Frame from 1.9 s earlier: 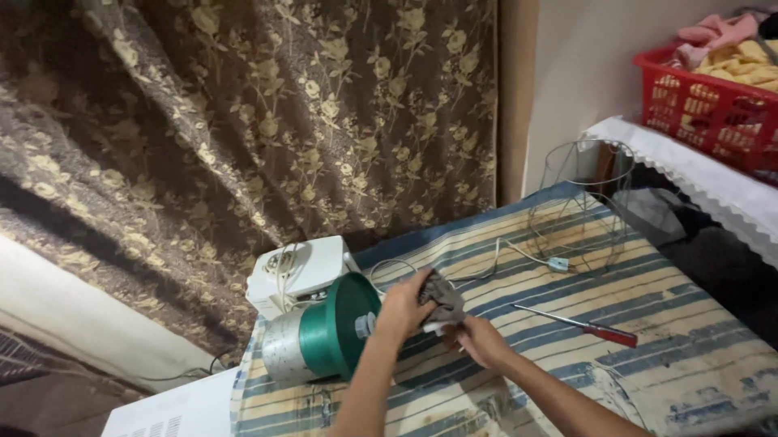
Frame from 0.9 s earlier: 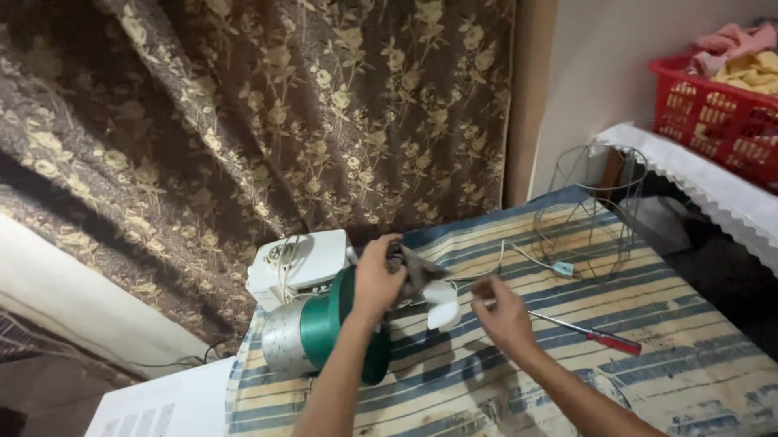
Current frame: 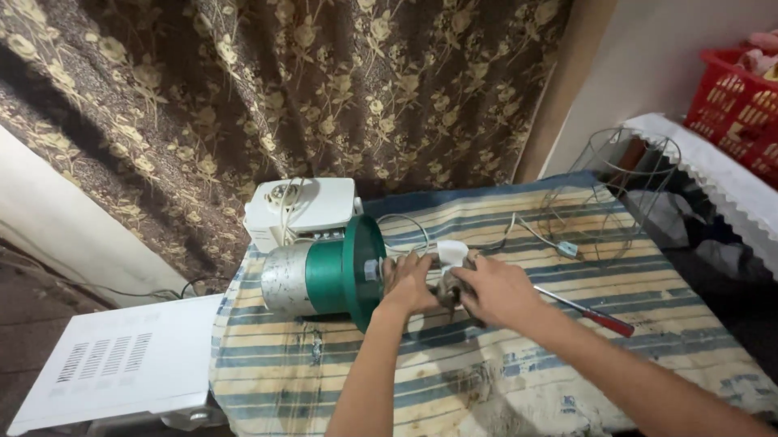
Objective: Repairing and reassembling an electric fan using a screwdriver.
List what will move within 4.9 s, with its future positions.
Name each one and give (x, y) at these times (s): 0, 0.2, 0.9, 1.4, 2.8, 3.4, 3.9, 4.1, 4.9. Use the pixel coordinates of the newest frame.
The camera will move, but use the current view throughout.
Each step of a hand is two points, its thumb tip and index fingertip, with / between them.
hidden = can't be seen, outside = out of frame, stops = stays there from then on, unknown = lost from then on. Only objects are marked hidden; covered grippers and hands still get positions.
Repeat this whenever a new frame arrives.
gray cleaning rag: (452, 289) (456, 274) (454, 280) (497, 268) (504, 260) (494, 257) (467, 283) (467, 284) (475, 284)
left hand: (449, 303)/(433, 258) (455, 300)/(433, 259) (435, 272)/(434, 269) (456, 277)/(430, 269) (446, 291)/(429, 252) (459, 284)/(434, 266) (450, 291)/(432, 263) (450, 289)/(432, 262) (446, 278)/(427, 269)
right hand: (466, 297)/(454, 268) (475, 279)/(453, 252) (475, 278)/(450, 267) (505, 275)/(491, 268) (529, 259)/(510, 233) (510, 256)/(500, 233) (474, 294)/(459, 268) (475, 289)/(462, 268) (494, 285)/(467, 260)

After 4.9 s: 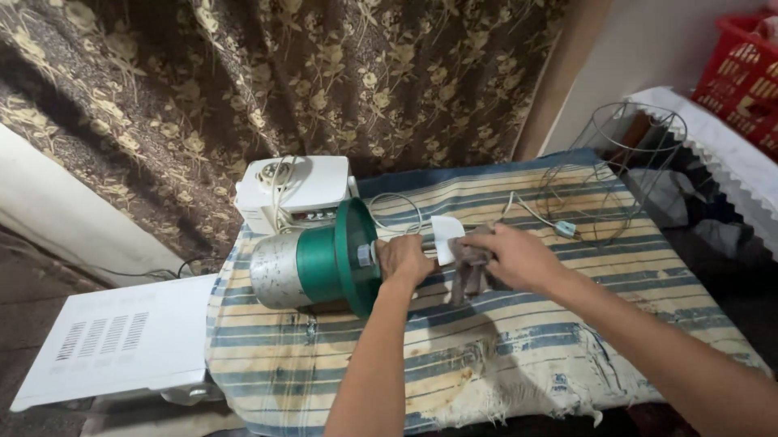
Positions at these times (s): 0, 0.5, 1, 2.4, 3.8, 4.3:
gray cleaning rag: (470, 265) (463, 269) (490, 257) (469, 268) (452, 210) (430, 222)
left hand: (441, 259)/(423, 250) (428, 258)/(422, 251) (436, 259)/(420, 244) (423, 258)/(417, 246) (430, 272)/(423, 257) (416, 263)/(412, 256)
right hand: (489, 265)/(462, 240) (470, 262)/(449, 242) (510, 250)/(475, 229) (465, 259)/(442, 238) (461, 199)/(465, 214) (427, 231)/(430, 222)

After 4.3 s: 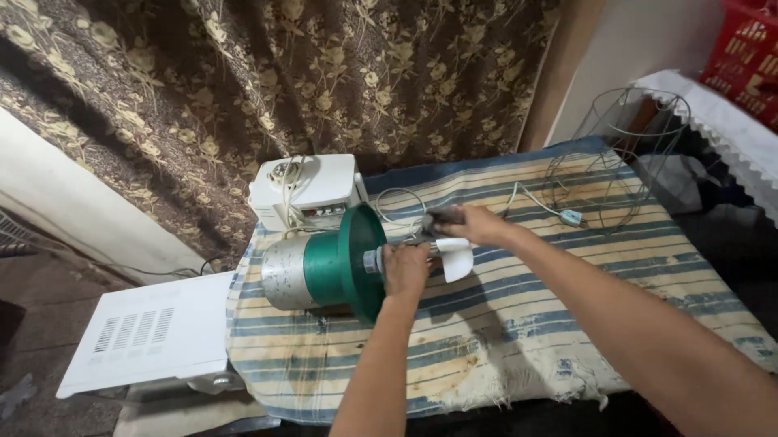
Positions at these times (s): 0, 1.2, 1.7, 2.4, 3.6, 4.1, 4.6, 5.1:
gray cleaning rag: (441, 222) (474, 216) (446, 280) (375, 281) (409, 282) (546, 239) (708, 248) (755, 252)
wire fan guard cage: (617, 158) (617, 158) (617, 158) (617, 158) (617, 158) (617, 158) (617, 158) (604, 175)
green and silver fan motor assembly: (351, 265) (348, 260) (334, 263) (339, 256) (346, 261) (366, 258) stops
left hand: (428, 263)/(424, 256) (430, 252)/(424, 241) (408, 261)/(411, 230) (348, 233)/(332, 210) (344, 237)/(338, 214) (430, 239)/(421, 226) (667, 178)/(664, 143) (661, 182)/(632, 182)
right hand: (438, 232)/(442, 222) (478, 218)/(481, 214) (448, 275)/(452, 277) (372, 282)/(370, 279) (417, 275)/(405, 257) (565, 228)/(570, 215) (741, 234)/(748, 228) outside

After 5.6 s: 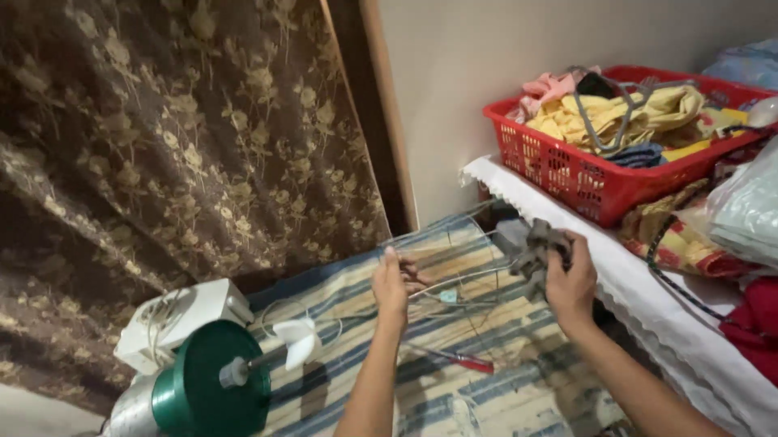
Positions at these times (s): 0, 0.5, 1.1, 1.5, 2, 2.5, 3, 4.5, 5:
gray cleaning rag: (539, 255) (458, 268) (405, 305) (422, 277) (404, 273) (394, 303) (420, 237) (435, 247) (446, 240)
wire fan guard cage: (456, 273) (432, 296) (441, 281) (438, 283) (430, 279) (424, 282) (432, 291) (427, 292) (426, 297)
left hand: (387, 249)/(411, 261) (421, 326)/(421, 319) (411, 324)/(417, 319) (407, 313)/(408, 313) (407, 313)/(411, 308) (399, 319)/(397, 317) (399, 312)/(406, 322) (405, 327)/(409, 334) (401, 325)/(405, 334)
right hand: (552, 250)/(561, 234) (479, 303)/(451, 257) (413, 338)/(380, 322) (444, 288)/(417, 270) (424, 287)/(399, 275) (407, 301)/(391, 295) (415, 219)/(413, 208) (440, 255)/(443, 239) (443, 217)/(455, 228)

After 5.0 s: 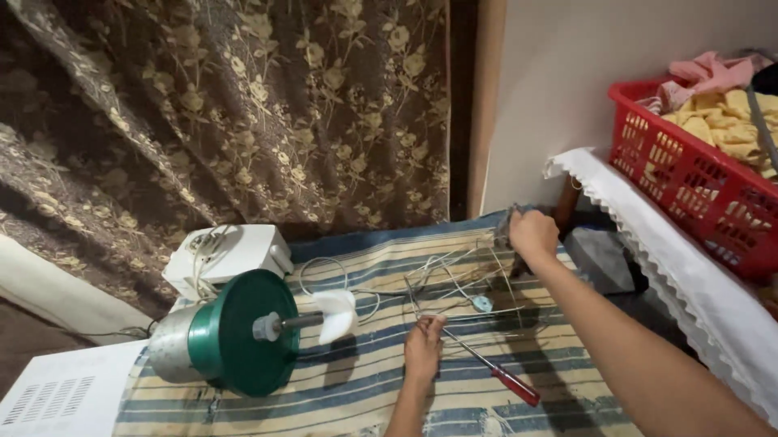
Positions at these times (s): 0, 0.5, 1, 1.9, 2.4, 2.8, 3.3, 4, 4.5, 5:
gray cleaning rag: (511, 235) (499, 243) (476, 238) (473, 315) (480, 288) (472, 218) (449, 261) (408, 288) (457, 302) (471, 253)
wire fan guard cage: (469, 288) (468, 286) (468, 297) (480, 294) (484, 282) (475, 288) (467, 287) (469, 280) (476, 316) (478, 322)
left hand: (440, 317)/(441, 326) (443, 323)/(443, 329) (450, 327)/(451, 332) (461, 334)/(451, 317) (439, 333)/(439, 326) (458, 333)/(453, 332) (437, 313)/(447, 322) (441, 323)/(440, 305) (422, 317)/(427, 308) (412, 311)/(425, 322)
right hand: (514, 210)/(525, 224) (503, 258)/(508, 231) (491, 238)/(488, 213) (428, 339)/(421, 324) (436, 293)/(441, 290) (490, 199)/(495, 197) (433, 292)/(423, 260) (397, 276)/(399, 259) (432, 280)/(437, 270) (478, 203)/(490, 208)

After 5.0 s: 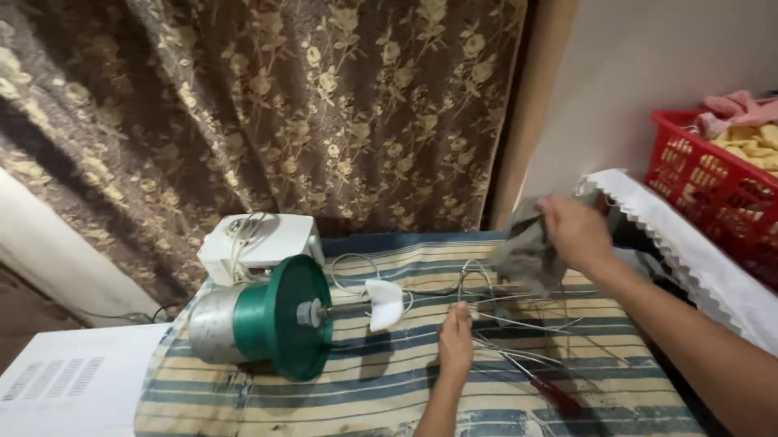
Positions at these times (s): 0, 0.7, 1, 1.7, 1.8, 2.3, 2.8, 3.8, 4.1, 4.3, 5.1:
gray cleaning rag: (529, 252) (532, 270) (556, 235) (538, 261) (514, 275) (497, 277) (497, 313) (603, 294) (619, 366) (599, 375) (598, 356)
wire fan guard cage: (525, 322) (530, 327) (526, 320) (525, 313) (524, 307) (527, 306) (521, 296) (560, 210) (588, 264) (582, 275) (557, 281)
left hand: (460, 305)/(468, 319) (479, 316)/(486, 329) (475, 315)/(487, 332) (478, 307)/(488, 321) (477, 305)/(488, 319) (471, 293)/(486, 307) (464, 281)/(473, 285) (581, 219)/(587, 212) (612, 264)/(638, 259) (627, 282)/(637, 274) (492, 353)/(494, 332)
right hand: (543, 204)/(550, 211) (557, 239)/(564, 235) (596, 225)/(605, 195) (553, 261)/(549, 243) (530, 283)/(514, 264) (543, 317)/(509, 293) (529, 350)/(500, 338) (645, 292)/(655, 281) (645, 330)/(662, 295) (616, 341)/(649, 303) (599, 307)/(612, 304)

